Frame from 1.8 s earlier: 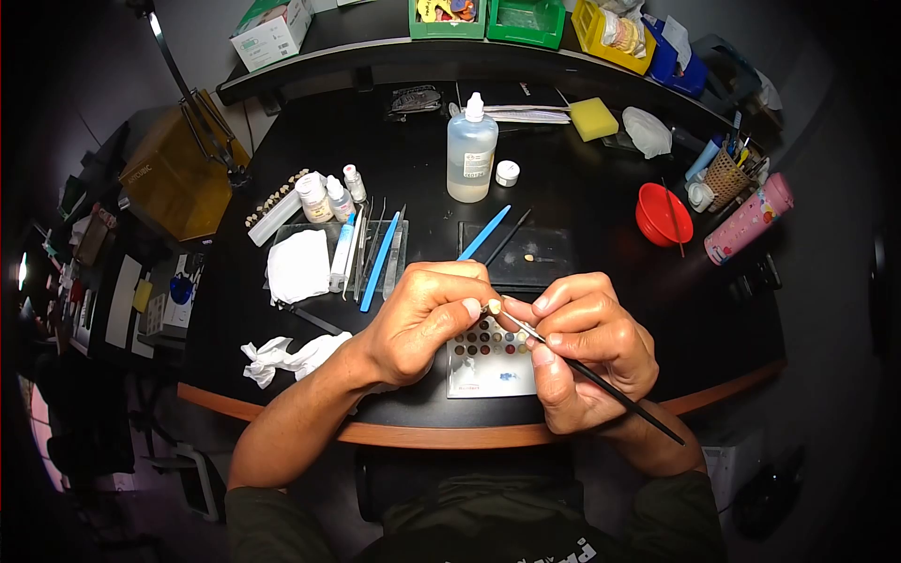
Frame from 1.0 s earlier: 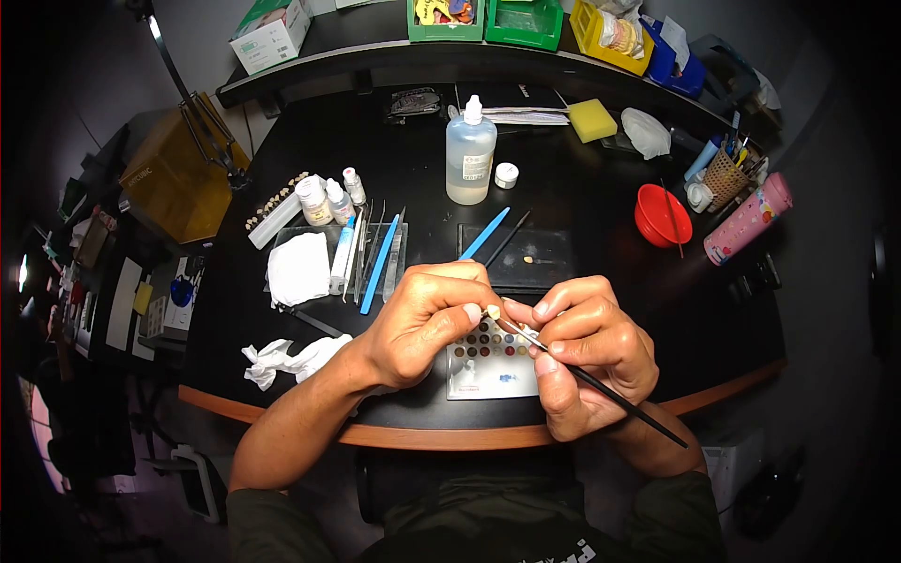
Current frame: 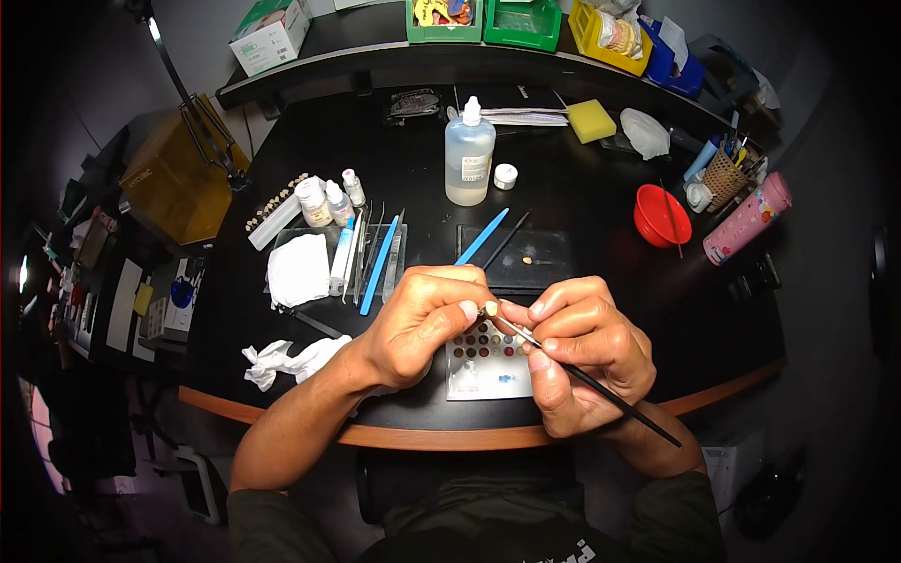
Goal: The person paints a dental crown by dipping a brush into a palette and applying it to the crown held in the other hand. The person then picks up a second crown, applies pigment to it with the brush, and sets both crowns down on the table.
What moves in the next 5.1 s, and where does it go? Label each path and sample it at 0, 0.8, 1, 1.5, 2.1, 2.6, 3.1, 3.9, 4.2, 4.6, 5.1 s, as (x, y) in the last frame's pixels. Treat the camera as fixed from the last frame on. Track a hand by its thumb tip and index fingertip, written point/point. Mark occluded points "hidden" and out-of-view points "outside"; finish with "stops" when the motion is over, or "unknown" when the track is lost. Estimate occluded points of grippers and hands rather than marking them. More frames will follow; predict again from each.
thin black paintbrush: (587, 379) (592, 376) (590, 375) (587, 377) (590, 376) (591, 376) (587, 375) (599, 373) (610, 369) (605, 382) (602, 383)
ivory dental crown on a small holder: (491, 308) (492, 304) (492, 302) (492, 304) (492, 305) (493, 303) (492, 303) (487, 303) (469, 323) (466, 330) (476, 326)
left hand: (473, 316)/(503, 323) (470, 307)/(507, 324) (469, 307)/(508, 322) (472, 311)/(499, 322) (472, 312)/(499, 320) (470, 307)/(510, 322) (469, 309)/(502, 323) (469, 311)/(498, 329) (461, 331)/(480, 334) (469, 333)/(480, 337) (472, 331)/(493, 324)

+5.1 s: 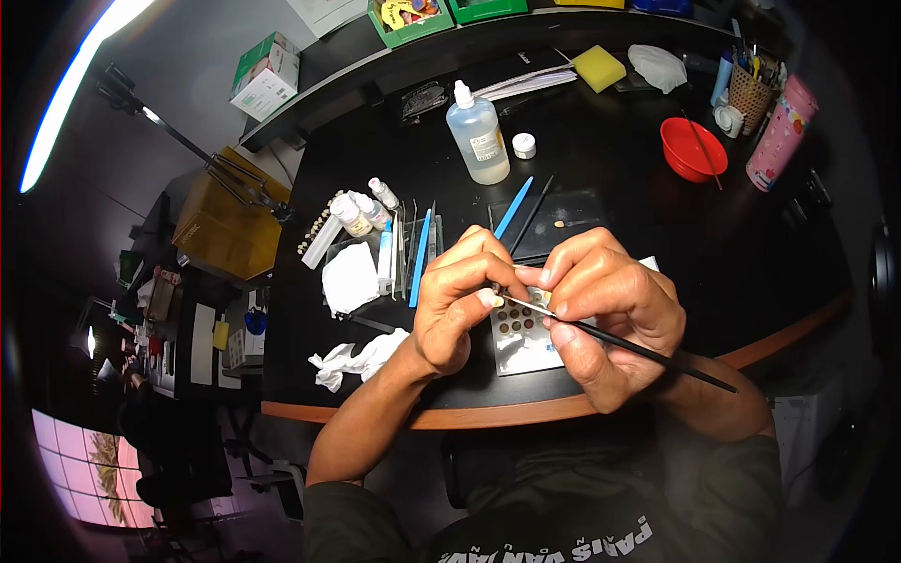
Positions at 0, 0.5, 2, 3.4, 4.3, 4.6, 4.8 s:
thin black paintbrush: (621, 342) (622, 339) (619, 353) hidden (622, 346) (625, 330) (620, 323)
ivory dental crown on a small holder: (497, 300) (501, 294) (508, 297) (507, 296) (511, 283) (516, 258) (518, 252)
left hand: (490, 306)/(517, 295) (494, 305)/(528, 279) (496, 309)/(534, 284) (496, 308)/(536, 284) (500, 289)/(535, 285) (506, 273)/(539, 286) (508, 270)/(540, 289)

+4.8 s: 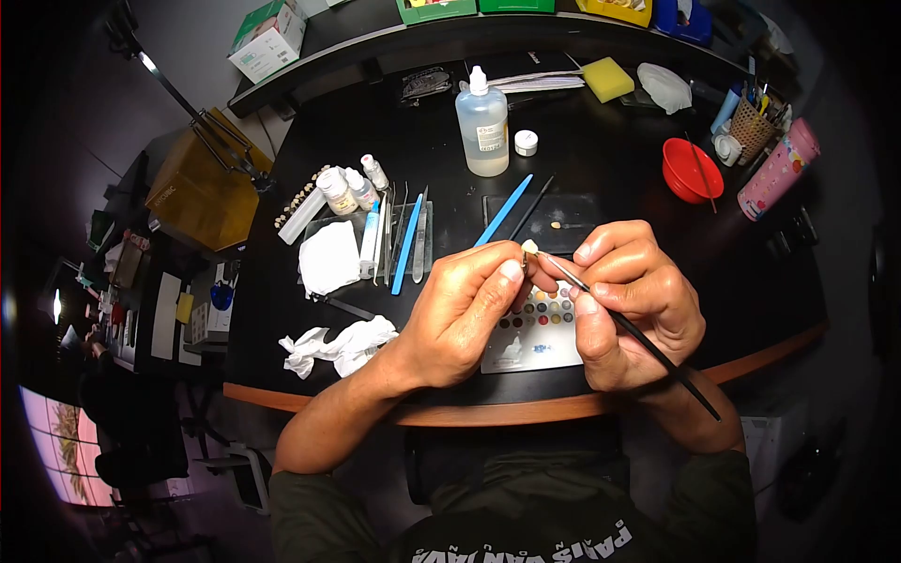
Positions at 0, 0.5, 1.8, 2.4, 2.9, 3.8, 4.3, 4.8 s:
thin black paintbrush: (633, 329) (631, 327) (626, 328) (625, 329) (626, 330) (628, 330) (631, 330) (592, 353)
right hand: (574, 294)/(597, 298) (574, 293)/(592, 294) (566, 291)/(585, 291) (567, 292)/(586, 292) (569, 295)/(588, 295) (571, 295)/(587, 295) (575, 295)/(592, 294) (545, 320)/(550, 323)

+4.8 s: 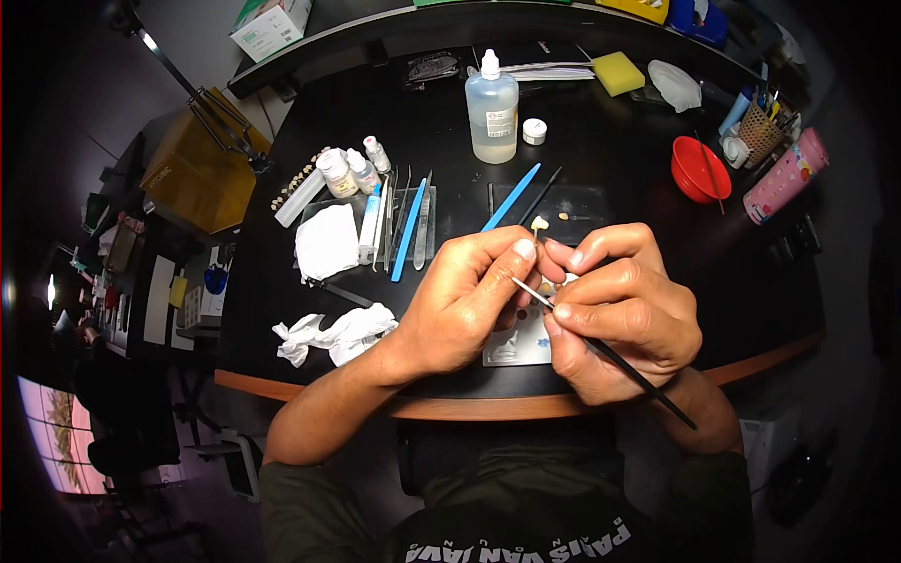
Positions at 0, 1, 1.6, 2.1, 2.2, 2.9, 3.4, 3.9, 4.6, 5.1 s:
thin black paintbrush: (605, 350) (638, 329) (636, 329) (637, 330) (637, 330) (634, 326) (633, 326) (636, 330) (630, 387) (590, 283)
ivory dental crown on a small holder: (539, 224) (554, 234) (554, 234) (555, 235) (554, 235) (546, 230) (547, 231) (549, 233) (501, 311) (384, 192)
left hand: (533, 240)/(566, 274) (545, 252)/(562, 289) (544, 251)/(565, 288) (545, 251)/(566, 289) (545, 251)/(566, 289) (535, 243)/(567, 285) (536, 244)/(568, 285) (538, 248)/(566, 292) (491, 312)/(514, 318) (369, 211)/(427, 223)
right hand: (557, 315)/(565, 318) (586, 286)/(610, 290) (585, 288)/(606, 291) (585, 288)/(610, 292) (585, 288)/(609, 291) (577, 284)/(600, 285) (578, 284)/(599, 287) (587, 290)/(606, 293) (580, 357)/(599, 356) (539, 283)/(534, 275)

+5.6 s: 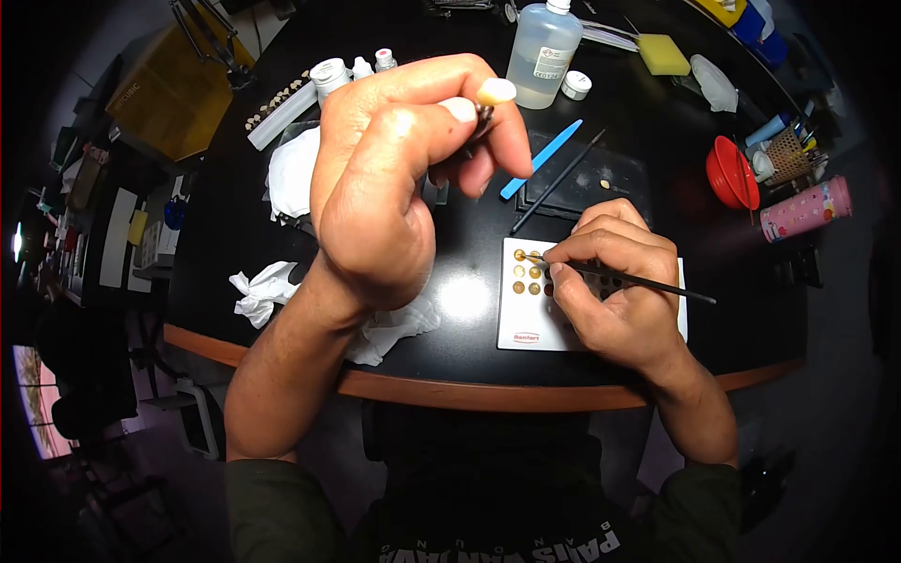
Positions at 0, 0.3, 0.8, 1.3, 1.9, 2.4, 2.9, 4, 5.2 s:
thin black paintbrush: (619, 276) (619, 276) (619, 279) (640, 279) (721, 401) (710, 404) (707, 401) (709, 400) (743, 361)
ivory dental crown on a small holder: (496, 91) (507, 100) (514, 109) (520, 119) (573, 293) (571, 302) (570, 297) (572, 299) (614, 250)
left hand: (445, 114)/(503, 167) (458, 115)/(511, 174) (465, 126)/(522, 174) (478, 128)/(527, 182) (561, 293)/(605, 281) (558, 295)/(611, 285) (558, 293)/(606, 284) (557, 291)/(612, 279) (618, 249)/(594, 267)
right hand: (562, 268)/(559, 261) (558, 269)/(557, 261) (559, 269)/(558, 261) (580, 264)/(578, 258) (671, 372)/(703, 372) (664, 360)/(689, 377) (658, 356)/(688, 370) (661, 359)/(688, 372) (698, 330)/(726, 317)

